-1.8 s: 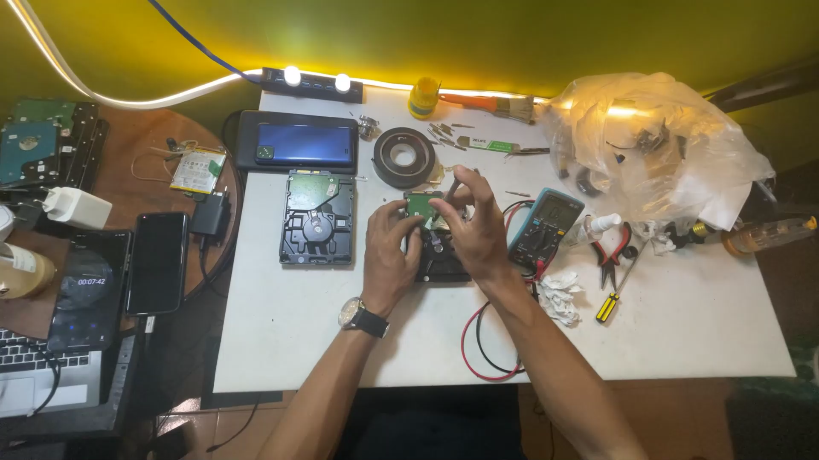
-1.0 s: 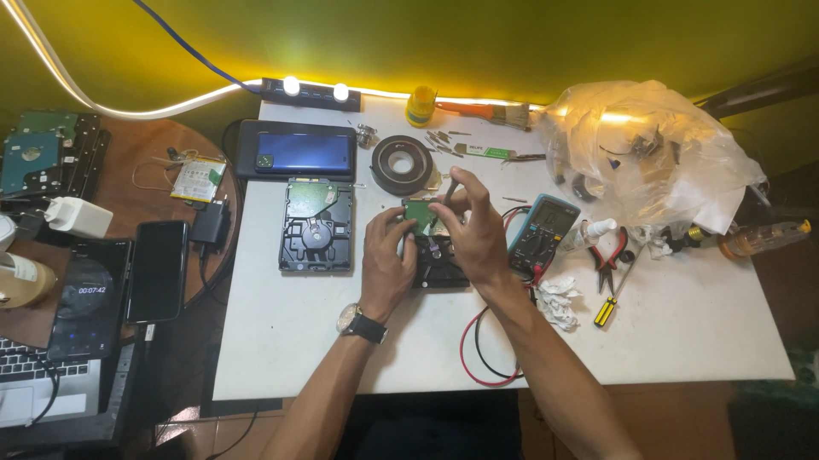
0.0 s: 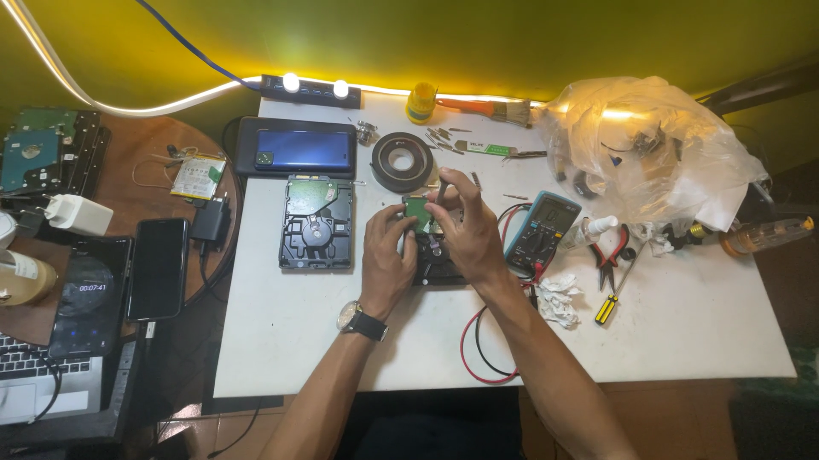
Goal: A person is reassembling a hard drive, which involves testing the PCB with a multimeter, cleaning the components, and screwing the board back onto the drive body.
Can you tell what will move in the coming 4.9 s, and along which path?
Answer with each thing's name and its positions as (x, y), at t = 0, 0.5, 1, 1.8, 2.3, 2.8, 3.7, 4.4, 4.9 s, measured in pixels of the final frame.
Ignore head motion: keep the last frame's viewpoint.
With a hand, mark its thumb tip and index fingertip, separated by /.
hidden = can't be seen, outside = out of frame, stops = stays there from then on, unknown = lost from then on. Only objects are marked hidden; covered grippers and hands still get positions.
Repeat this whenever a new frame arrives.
slim metal precision screwdriver: (442, 193) (445, 194) (449, 192) (470, 187) (489, 175) (485, 174) (472, 176) (457, 180) (457, 179)
left hand: (408, 232)/(415, 221) (412, 234)/(418, 221) (411, 233)/(419, 220) (432, 240)/(434, 227) (454, 255)/(445, 227) (454, 255)/(445, 227) (446, 249)/(447, 227) (452, 255)/(446, 228) (454, 255)/(445, 228)
right hand: (429, 206)/(444, 169) (435, 204)/(451, 170) (439, 202)/(459, 170) (464, 196)/(497, 153) (478, 184)/(518, 146) (475, 181)/(513, 142) (465, 186)/(497, 142) (449, 195)/(462, 155) (447, 191)/(462, 153)

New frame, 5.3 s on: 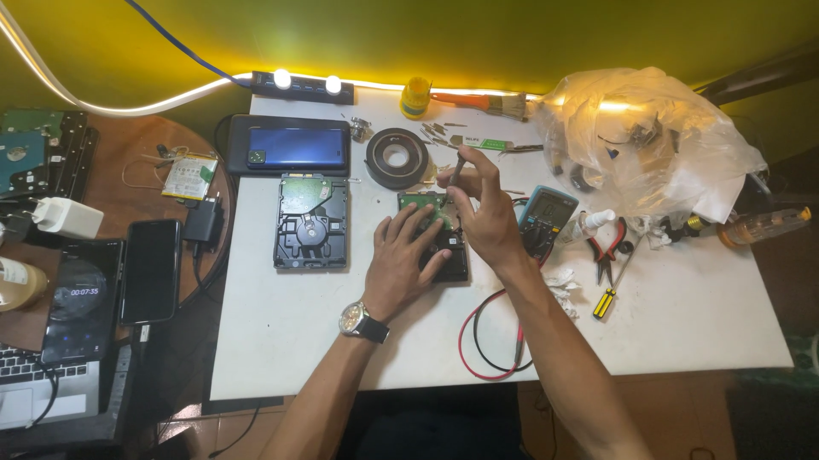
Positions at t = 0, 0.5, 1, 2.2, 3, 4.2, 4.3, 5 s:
slim metal precision screwdriver: (454, 176) (464, 178) (462, 173) (458, 178) (460, 179) (475, 172) (474, 172) (467, 173)
right hand: (450, 190)/(463, 147) (450, 189)/(476, 150) (452, 185)/(474, 147) (455, 188)/(467, 151) (450, 190)/(467, 156) (467, 175)/(500, 144) (466, 175)/(498, 144) (460, 175)/(492, 143)

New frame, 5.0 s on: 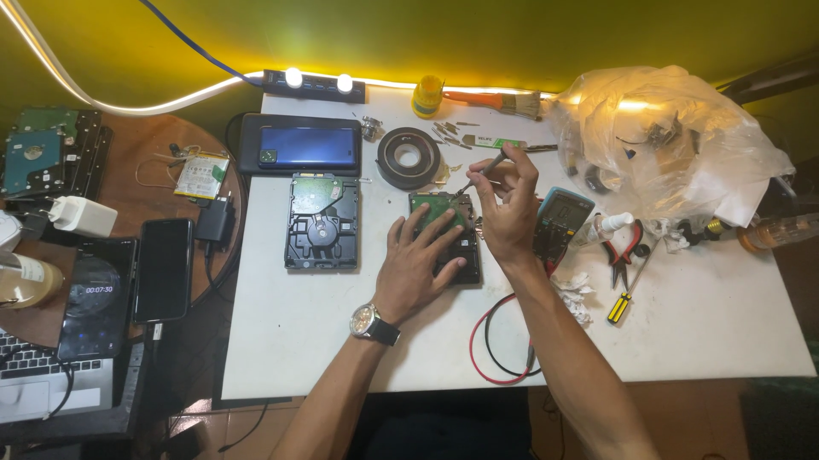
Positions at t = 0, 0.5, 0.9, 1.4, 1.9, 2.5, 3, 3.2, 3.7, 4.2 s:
right hand: (475, 175)/(509, 143) (475, 176)/(507, 143) (474, 175)/(505, 143) (473, 175)/(504, 141) (470, 172)/(500, 134) (469, 171)/(498, 135) (466, 171)/(494, 136) (467, 172)/(494, 135) (465, 176)/(484, 139) (456, 177)/(481, 137)

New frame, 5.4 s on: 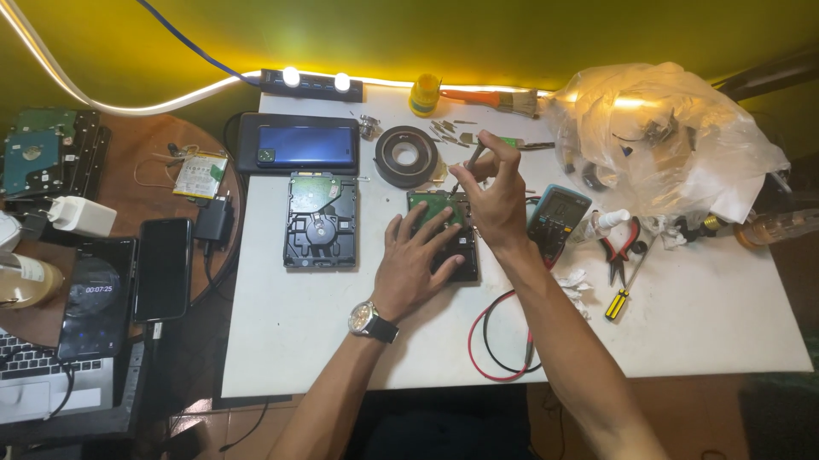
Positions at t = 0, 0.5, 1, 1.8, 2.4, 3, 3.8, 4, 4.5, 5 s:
slim metal precision screwdriver: (468, 167) (461, 164) (467, 167) (467, 168) (471, 169) (502, 174) (518, 171) (512, 174) (498, 180) (471, 183)
left hand: (463, 258)/(458, 228) (463, 258)/(459, 230) (463, 258)/(458, 229) (463, 258)/(458, 229) (464, 257)/(459, 229) (385, 234)/(393, 204) (383, 217)/(390, 209) (384, 218)/(392, 209) (405, 212)/(415, 210) (402, 212)/(404, 210)
right hand: (457, 170)/(486, 133) (451, 174)/(467, 134) (459, 171)/(483, 134) (456, 174)/(477, 135) (461, 174)/(486, 137) (496, 175)/(545, 141) (509, 173)/(569, 137) (502, 176)/(563, 138) (491, 180)/(551, 143) (462, 184)/(519, 142)

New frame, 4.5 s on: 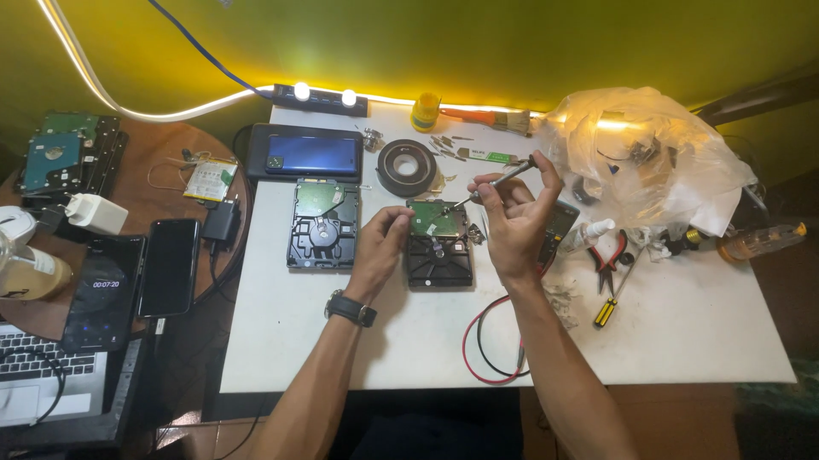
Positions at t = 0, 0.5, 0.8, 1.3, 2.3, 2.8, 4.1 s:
slim metal precision screwdriver: (491, 185) (468, 189) (465, 190) (467, 192) (457, 203) (457, 201) (448, 234)
left hand: (404, 217)/(414, 215) (401, 217)/(403, 216) (410, 224)/(406, 216) (402, 220)/(404, 219) (403, 219)/(404, 219) (401, 218)/(403, 217) (395, 270)/(398, 267)
right hand: (485, 185)/(539, 152) (458, 189)/(510, 151) (456, 190)/(507, 153) (457, 193)/(510, 157) (439, 207)/(486, 173) (446, 201)/(498, 167) (438, 238)/(445, 219)

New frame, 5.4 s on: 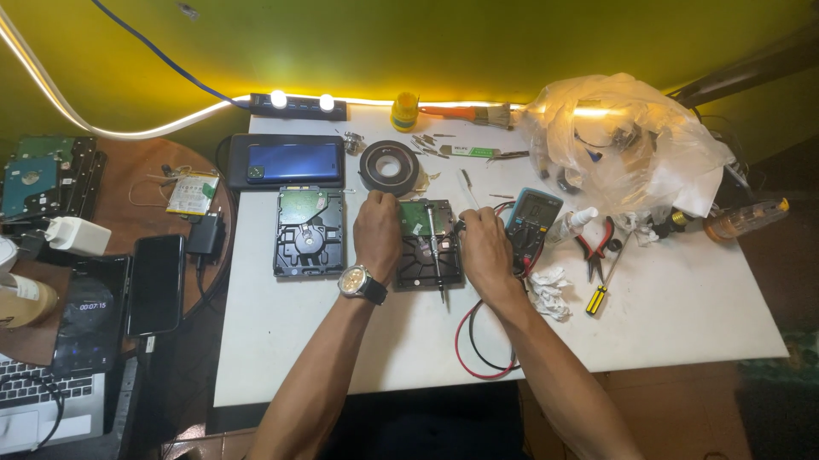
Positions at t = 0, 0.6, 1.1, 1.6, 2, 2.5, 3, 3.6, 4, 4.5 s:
slim metal precision screwdriver: (436, 252) (436, 252) (446, 192) (428, 180) (420, 179) (419, 181) (418, 180) (413, 172) (400, 170) (399, 173)
right hand: (465, 232)/(463, 219) (428, 232)/(434, 215) (444, 199)/(457, 154) (430, 178)/(453, 144) (426, 175)/(445, 142) (422, 175)/(441, 142) (419, 176)/(437, 143) (413, 174)/(432, 133) (396, 176)/(406, 133) (394, 183)/(397, 140)

